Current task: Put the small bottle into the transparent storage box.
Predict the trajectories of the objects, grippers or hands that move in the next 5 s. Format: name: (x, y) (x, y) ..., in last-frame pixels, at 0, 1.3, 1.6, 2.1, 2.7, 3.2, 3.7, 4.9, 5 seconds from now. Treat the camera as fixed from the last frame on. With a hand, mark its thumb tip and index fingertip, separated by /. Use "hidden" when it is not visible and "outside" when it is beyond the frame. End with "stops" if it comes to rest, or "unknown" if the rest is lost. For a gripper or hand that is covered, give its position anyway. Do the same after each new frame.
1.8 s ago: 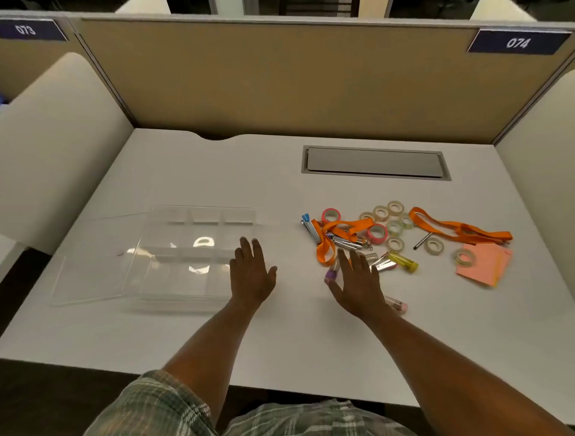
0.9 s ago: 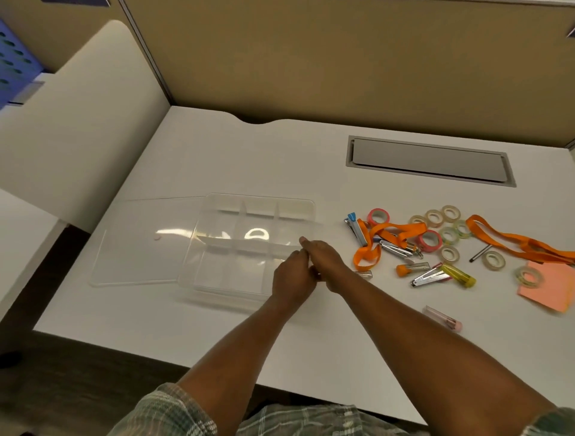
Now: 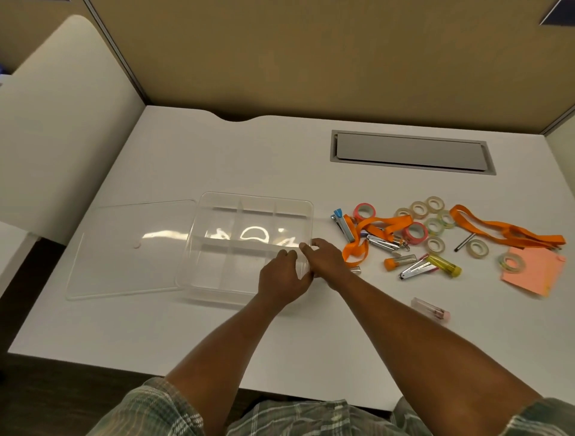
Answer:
small bottle with purple cap: (355, 271) hidden (367, 289) (341, 266) (275, 265) (286, 269) (282, 274) stops
small bottle with pink cap: (430, 309) (420, 308) (434, 293) (392, 266) (294, 272) (297, 270) hidden (296, 267) (296, 267)
small yellow bottle: (444, 264) (444, 264) (444, 264) (444, 264) (444, 264) (444, 264) (444, 264) (455, 269) (451, 259)
left hand: (313, 268)/(296, 256) (368, 289)/(365, 276) (388, 299)/(380, 291) (347, 259)/(339, 252) (279, 266)/(270, 274) (288, 271)/(283, 277) (338, 256)/(331, 253) (405, 277)/(402, 267) (403, 272)/(403, 264)
right hand: (302, 243)/(308, 241) (442, 322)/(442, 306) (452, 306)/(451, 300) (404, 268)/(407, 263) (293, 265)/(302, 257) (296, 262)/(299, 258) (361, 269)/(362, 270) (450, 275)/(454, 261) (447, 265)/(453, 252)

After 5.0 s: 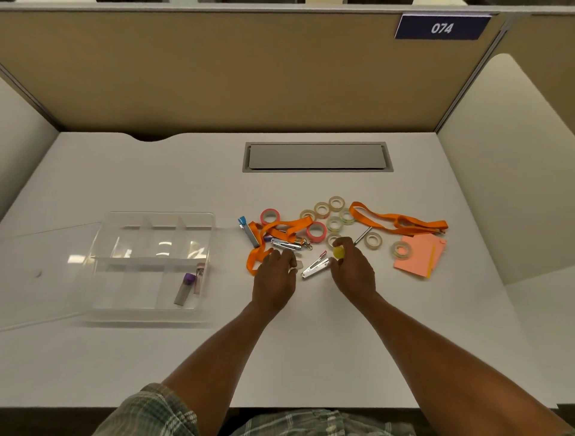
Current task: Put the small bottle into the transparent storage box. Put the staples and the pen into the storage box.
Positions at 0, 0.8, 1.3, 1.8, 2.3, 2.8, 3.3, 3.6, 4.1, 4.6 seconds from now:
small bottle with orange cap: (296, 263) (172, 263) (183, 266) (171, 286) stops
small yellow bottle: (339, 253) (192, 265) (196, 285) (191, 287) (187, 290) stops
orange lanyard with metal clip: (274, 234) (274, 234) (274, 234) (274, 234) (273, 233) (300, 255) (304, 258) (312, 272) (321, 276) (312, 283)
orange lanyard: (396, 221) (396, 221) (396, 221) (396, 221) (396, 221) (396, 221) (396, 221) (396, 221) (384, 211) (353, 206)
left hand: (296, 270)/(293, 263) (177, 264)/(173, 266) (185, 270)/(181, 259) (223, 251)/(217, 247) (285, 283)/(275, 262) (321, 280)/(318, 271) (314, 274)/(306, 249) (326, 292)/(325, 269) (326, 285)/(324, 269) (324, 286)/(318, 270)
right hand: (332, 259)/(336, 246) (177, 264)/(189, 260) (186, 263)/(197, 252) (226, 254)/(235, 253) (299, 284)/(305, 265) (332, 279)/(340, 266) (339, 267)/(346, 249) (374, 241)/(384, 228) (370, 230)/(376, 213) (331, 230)/(337, 203)

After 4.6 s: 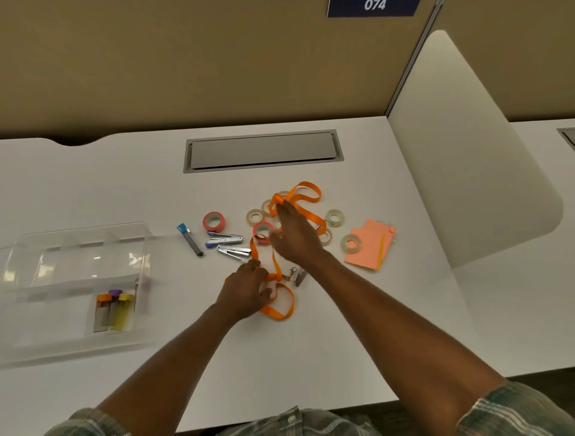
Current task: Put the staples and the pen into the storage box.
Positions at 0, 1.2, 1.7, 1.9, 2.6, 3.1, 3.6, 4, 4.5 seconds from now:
silver stapler with white tip: (234, 253) (224, 283) (207, 298) (194, 284) (117, 253) (123, 254) (129, 255) stops
silver stapler with violet tip: (224, 239) (220, 239) (230, 247) (225, 246) (126, 243) (129, 243) (139, 255) stops
silver stapler with light blue tip: (190, 240) (190, 240) (190, 240) (190, 240) (190, 240) (190, 240) (190, 240) (194, 234) (206, 245)
silver stapler with pink tip: (298, 276) (298, 276) (298, 276) (298, 276) (298, 276) (298, 276) (298, 276) (308, 262) (310, 259)
orange lanyard: (297, 203) (308, 208) stops
left hand: (272, 290)/(267, 273) (217, 290)/(219, 275) (199, 304)/(200, 279) (191, 290)/(186, 271) (114, 250)/(115, 245) (127, 249)/(124, 243) (191, 252)/(190, 233) (213, 257)/(204, 248) (211, 258)/(206, 259)
right hand: (272, 233)/(277, 202) (233, 257)/(226, 241) (228, 262)/(226, 257) (220, 260)/(221, 255) (123, 251)/(122, 251) (129, 257)/(129, 255) (201, 252)/(204, 252) (286, 269)/(295, 262) (294, 270)/(299, 260)

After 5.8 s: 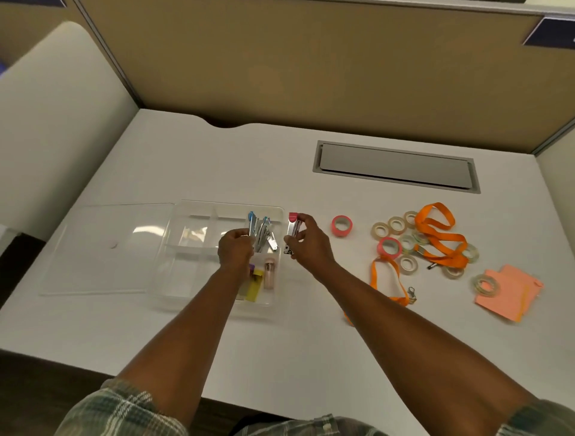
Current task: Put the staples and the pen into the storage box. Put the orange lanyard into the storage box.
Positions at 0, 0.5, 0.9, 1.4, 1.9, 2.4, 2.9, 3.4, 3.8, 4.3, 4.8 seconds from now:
silver stapler with light blue tip: (252, 229) (256, 225) (260, 239) stops
silver stapler with pink tip: (292, 232) (269, 230) (276, 245) stops
orange lanyard with metal clip: (389, 288) (389, 288) (389, 288) (389, 288) (389, 288) (390, 308) (402, 283) (398, 280) (384, 281) (398, 272) (388, 223)
orange lanyard: (440, 236) (440, 236) (440, 236) (440, 236) (440, 236) (440, 236) (440, 236) (441, 223) (434, 228) (450, 214) (403, 181)
left hand: (252, 239)/(251, 232) (253, 237)/(255, 236) (250, 241)/(245, 236) (261, 262)/(257, 257) (296, 262)/(289, 246) (365, 283)/(359, 270) (397, 250)/(392, 256) (402, 264)/(398, 269) (385, 264)/(380, 268) (394, 251)/(392, 252) (383, 201)/(387, 201)
right hand: (289, 237)/(295, 217) (269, 234)/(277, 214) (278, 244)/(292, 229) (286, 266)/(293, 254) (330, 277)/(343, 268) (380, 315)/(373, 301) (403, 256)/(403, 247) (445, 249)/(440, 242) (443, 267)/(434, 261) (495, 185)/(477, 187) (498, 109)/(470, 114)

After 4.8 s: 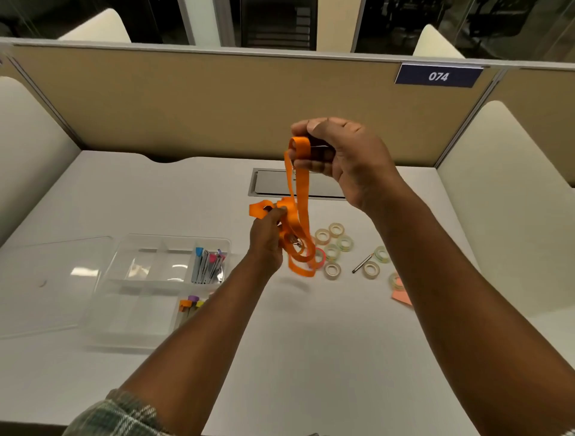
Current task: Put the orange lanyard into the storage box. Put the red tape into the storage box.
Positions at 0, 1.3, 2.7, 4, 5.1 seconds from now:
orange lanyard with metal clip: (283, 229) (170, 222) (177, 257) (175, 265) (175, 265)
orange lanyard: (299, 193) (176, 211) (180, 244) (181, 251) (181, 251)
left hand: (282, 211)/(287, 211) (159, 209)/(164, 204) (169, 229)/(179, 242) (236, 252)/(225, 251) (327, 290)/(318, 279)
right hand: (313, 130)/(297, 134) (168, 212)/(167, 224) (179, 229)/(176, 239) (257, 259)/(255, 265) (350, 287)/(351, 289)

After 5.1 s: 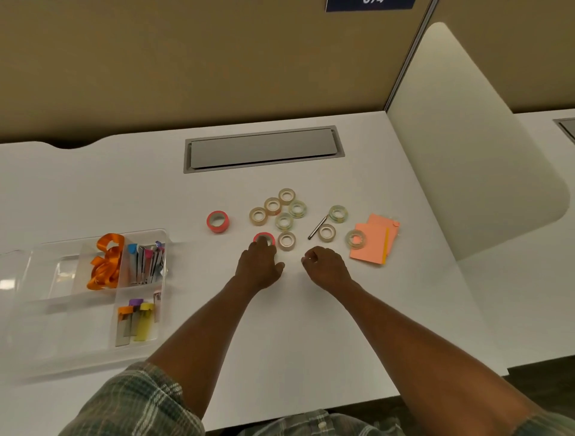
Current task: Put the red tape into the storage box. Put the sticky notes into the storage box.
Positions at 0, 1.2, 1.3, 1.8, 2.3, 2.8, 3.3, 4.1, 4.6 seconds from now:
red tape roll: (217, 221) (207, 232) (172, 242) (91, 306) (98, 308) (104, 309) stops
red tape roll: (264, 241) (94, 292) (80, 299) (78, 326) (84, 331) (90, 335) stops
pink and orange sticky note pad: (370, 244) (370, 244) (370, 244) (370, 244) (370, 244) (370, 244) (370, 244) (371, 238) (341, 236)
left hand: (282, 264)/(272, 253) (94, 299)/(81, 302) (84, 309)/(73, 308) (95, 345)/(90, 334) (116, 314)/(109, 309) (214, 287)/(207, 280) (305, 274)/(296, 265) (366, 260)/(354, 246) (338, 237)/(343, 239)
right hand: (305, 256)/(307, 257) (205, 242)/(205, 240) (171, 254)/(173, 249) (89, 314)/(83, 305) (113, 303)/(117, 284) (227, 278)/(230, 263) (333, 270)/(336, 263) (374, 243)/(395, 235) (343, 252)/(347, 245)

